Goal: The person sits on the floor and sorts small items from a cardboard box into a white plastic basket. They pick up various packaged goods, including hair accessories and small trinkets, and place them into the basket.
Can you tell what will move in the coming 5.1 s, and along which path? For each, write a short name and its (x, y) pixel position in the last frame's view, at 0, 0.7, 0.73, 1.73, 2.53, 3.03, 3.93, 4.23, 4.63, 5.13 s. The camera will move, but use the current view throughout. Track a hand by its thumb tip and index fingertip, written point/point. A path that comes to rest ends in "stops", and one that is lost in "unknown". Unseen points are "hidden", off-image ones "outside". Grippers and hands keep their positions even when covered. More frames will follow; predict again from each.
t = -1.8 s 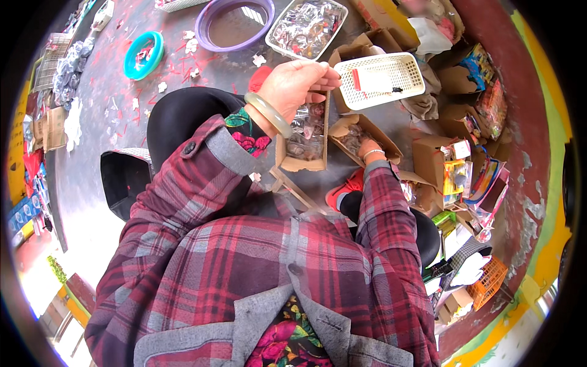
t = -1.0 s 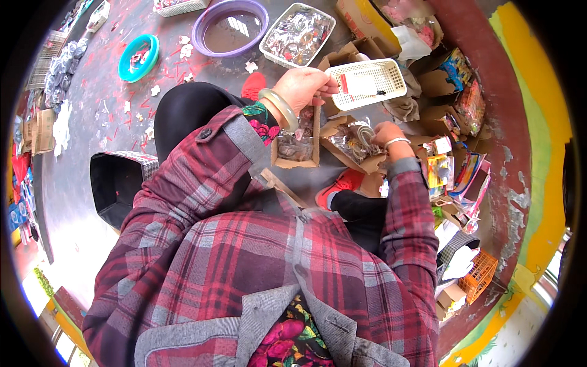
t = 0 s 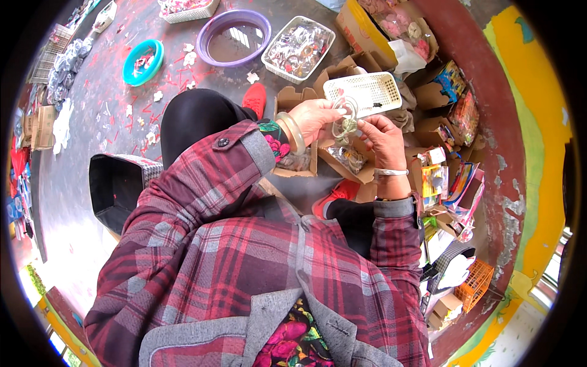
clear packet of olive-green hair ties: (344, 130) (311, 142) (302, 143) hidden hidden hidden hidden hidden hidden hidden
clear packet of pale hair ties with red-green charm: (346, 109) (319, 74) (321, 72) (335, 101) (283, 152) hidden hidden hidden hidden hidden
left hand: (342, 110)/(349, 112) (314, 68)/(321, 69) (315, 70)/(322, 70) (328, 90)/(329, 88) (314, 69)/(320, 67) (316, 71)/(323, 70) (318, 84)/(325, 85) (319, 85)/(326, 85) (320, 86)/(326, 88) (323, 89)/(330, 91)
right hand: (362, 120)/(361, 122) (319, 133)/(321, 134) (315, 135)/(318, 134) (346, 103)/(346, 107) (286, 158)/(291, 158) (370, 141)/(371, 143) (346, 166)/(352, 159) (345, 167)/(351, 160) (344, 164)/(347, 162) (358, 156)/(361, 155)

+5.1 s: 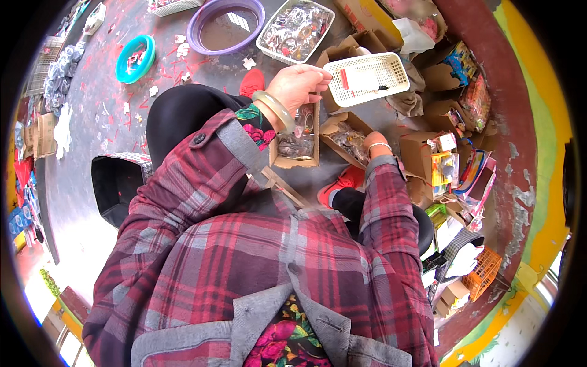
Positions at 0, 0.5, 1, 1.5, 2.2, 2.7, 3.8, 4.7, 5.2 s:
clear packet of hair ties with yellow charm: hidden (366, 94) (352, 102) (359, 111) (363, 115) (350, 82) (355, 93) (282, 138) (282, 138)
clear packet of beige ring hair ties: hidden (361, 122) (348, 125) (352, 136) (353, 135) (336, 91) (326, 102) (317, 65) (342, 82)
left hand: (318, 74)/(327, 76) (348, 107)/(349, 106) (347, 111)/(349, 114) (351, 119)/(351, 121) (346, 92)/(350, 94) (323, 63)/(329, 67) (331, 76)/(335, 82) (306, 50)/(313, 50) (326, 62)/(334, 62)
right hand: (364, 140)/(368, 139) (377, 110)/(370, 112) (371, 101)/(367, 93) (382, 91)/(375, 93) (384, 91)/(376, 92) (368, 98)/(362, 101) (387, 93)/(381, 95) (322, 98)/(319, 101) (359, 96)/(352, 91)

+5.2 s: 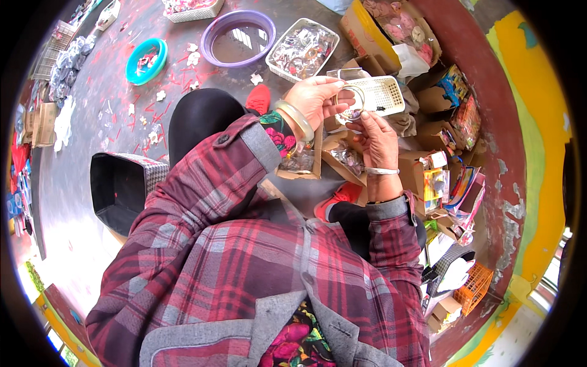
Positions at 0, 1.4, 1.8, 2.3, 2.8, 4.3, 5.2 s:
clear packet of beige ring hair ties: (350, 101) (350, 119) (321, 138) (293, 145) hidden hidden hidden
clear packet of dark hair ties with lilac bead: hidden hidden hidden hidden hidden (367, 168) (382, 117)
clear packet of mauve hair ties with lilac bead: hidden hidden hidden hidden hidden (364, 171) (352, 117)
left hand: (339, 82)/(345, 82) (342, 87)/(345, 94) (317, 57)/(327, 61) (313, 55)/(323, 62) (316, 60)/(328, 66) (338, 83)/(346, 94) (355, 118)/(361, 95)
right hand: (364, 114)/(358, 110) (372, 124)/(368, 127) (338, 137)/(335, 142) (298, 137)/(296, 144) (380, 137)/(378, 140) (369, 163)/(372, 160) (392, 127)/(388, 122)

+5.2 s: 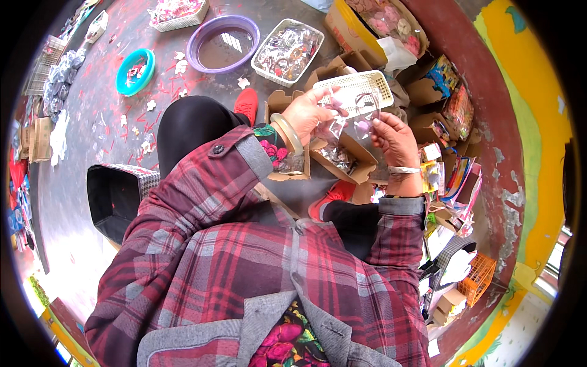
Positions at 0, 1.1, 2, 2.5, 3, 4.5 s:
clear packet of dark hair ties with lilac bead: (366, 112) (352, 114) (346, 104) (299, 138) (289, 146) hidden
clear packet of mauve hair ties with lilac bead: (334, 114) (325, 118) (318, 115) (306, 81) (320, 90) (326, 124)
left hand: (336, 115)/(343, 91) (336, 94)/(343, 97) (326, 85)/(334, 90) (306, 65)/(316, 60) (310, 82)/(322, 71) (332, 99)/(333, 103)
right hand: (376, 122)/(372, 116) (375, 111)/(370, 113) (373, 113)/(370, 116) (313, 134)/(317, 135) (299, 136)/(300, 133) (347, 108)/(347, 111)

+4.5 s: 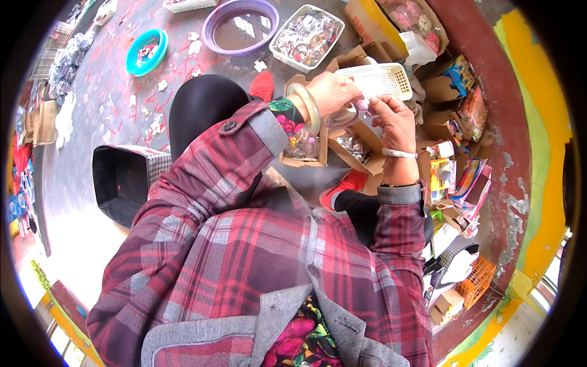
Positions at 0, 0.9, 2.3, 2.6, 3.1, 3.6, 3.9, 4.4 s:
clear packet of mauve hair ties with lilac bead: (347, 113) (305, 138) stops
small clear plastic packet: hidden hidden (298, 118) (300, 114) (298, 119) (297, 124) (296, 127) (342, 99)
left hand: (359, 87)/(358, 92) (344, 57)/(351, 66) (306, 15)/(322, 25) (309, 16)/(326, 28) (313, 23)/(328, 36) (316, 32)/(331, 43) (318, 33)/(332, 44) (339, 78)/(335, 84)
right hand: (373, 99)/(372, 101) (348, 103)/(345, 106) (304, 128)/(304, 128) (315, 123)/(312, 125) (305, 112)/(306, 110) (294, 134)/(295, 133) (300, 131)/(299, 137) (352, 106)/(344, 111)

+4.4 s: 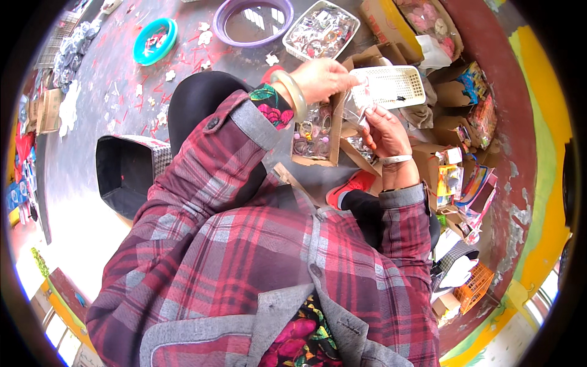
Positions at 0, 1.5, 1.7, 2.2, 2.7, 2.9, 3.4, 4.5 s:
small clear plastic packet: (359, 101) (370, 122) (369, 118) (366, 123) (375, 116) (377, 114) (379, 118) (387, 113)
left hand: (357, 80)/(352, 85) (373, 99)/(373, 100) (377, 105)/(377, 104) (374, 109)/(374, 111) (377, 100)/(379, 106) (377, 103)/(376, 107) (378, 114)/(379, 112) (377, 111)/(373, 110)
right hand: (368, 109)/(359, 113) (390, 113)/(386, 114) (389, 115)/(385, 114) (385, 116)/(381, 114) (395, 112)/(398, 105) (388, 114)/(395, 105) (390, 114)/(393, 110) (403, 112)/(399, 109)

